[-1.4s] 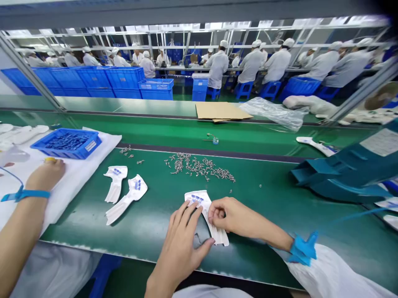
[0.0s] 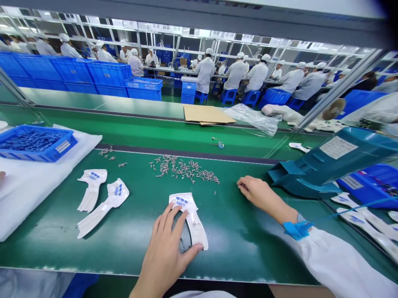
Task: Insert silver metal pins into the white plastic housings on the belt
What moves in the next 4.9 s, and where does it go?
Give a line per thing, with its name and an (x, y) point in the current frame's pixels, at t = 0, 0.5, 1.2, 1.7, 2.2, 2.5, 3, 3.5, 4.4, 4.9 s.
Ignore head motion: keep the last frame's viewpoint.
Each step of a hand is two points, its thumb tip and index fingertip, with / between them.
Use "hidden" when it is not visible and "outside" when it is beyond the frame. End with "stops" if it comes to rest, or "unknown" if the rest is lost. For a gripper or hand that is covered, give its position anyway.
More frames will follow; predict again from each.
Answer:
white plastic housing with blue buttons: (192, 216) (192, 215) (191, 213) (191, 217) (190, 217) (191, 216) (203, 164) (220, 141) (232, 150) (232, 150)
white plastic housing with blue buttons: (107, 205) (107, 205) (107, 205) (107, 205) (107, 205) (107, 205) (107, 202) (143, 213) (196, 222) (193, 222)
small silver metal pin: hidden hidden (205, 224) (197, 222) (196, 223) (196, 224) hidden hidden hidden hidden
left hand: (194, 242)/(187, 213) (194, 231)/(198, 215) (200, 231)/(206, 230) (199, 239)/(192, 213) (200, 242)/(192, 214) (198, 241)/(191, 211) (134, 215)/(130, 196) (143, 229)/(145, 216) (194, 233)/(191, 207) (201, 237)/(190, 208)
right hand: (241, 186)/(237, 188) (236, 200)/(229, 202) (205, 225)/(201, 226) (197, 221)/(199, 226) (197, 221)/(201, 223) (196, 221)/(200, 217) (206, 172)/(209, 170) (217, 155)/(213, 155) (202, 213)/(203, 220) (194, 223)/(201, 232)

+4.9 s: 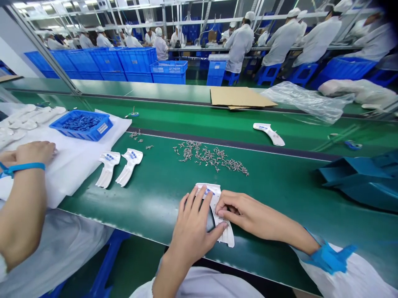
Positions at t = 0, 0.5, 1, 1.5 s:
right hand: (218, 209)/(225, 220) (220, 214)/(223, 224) (221, 214)/(224, 217) (205, 169)/(201, 167)

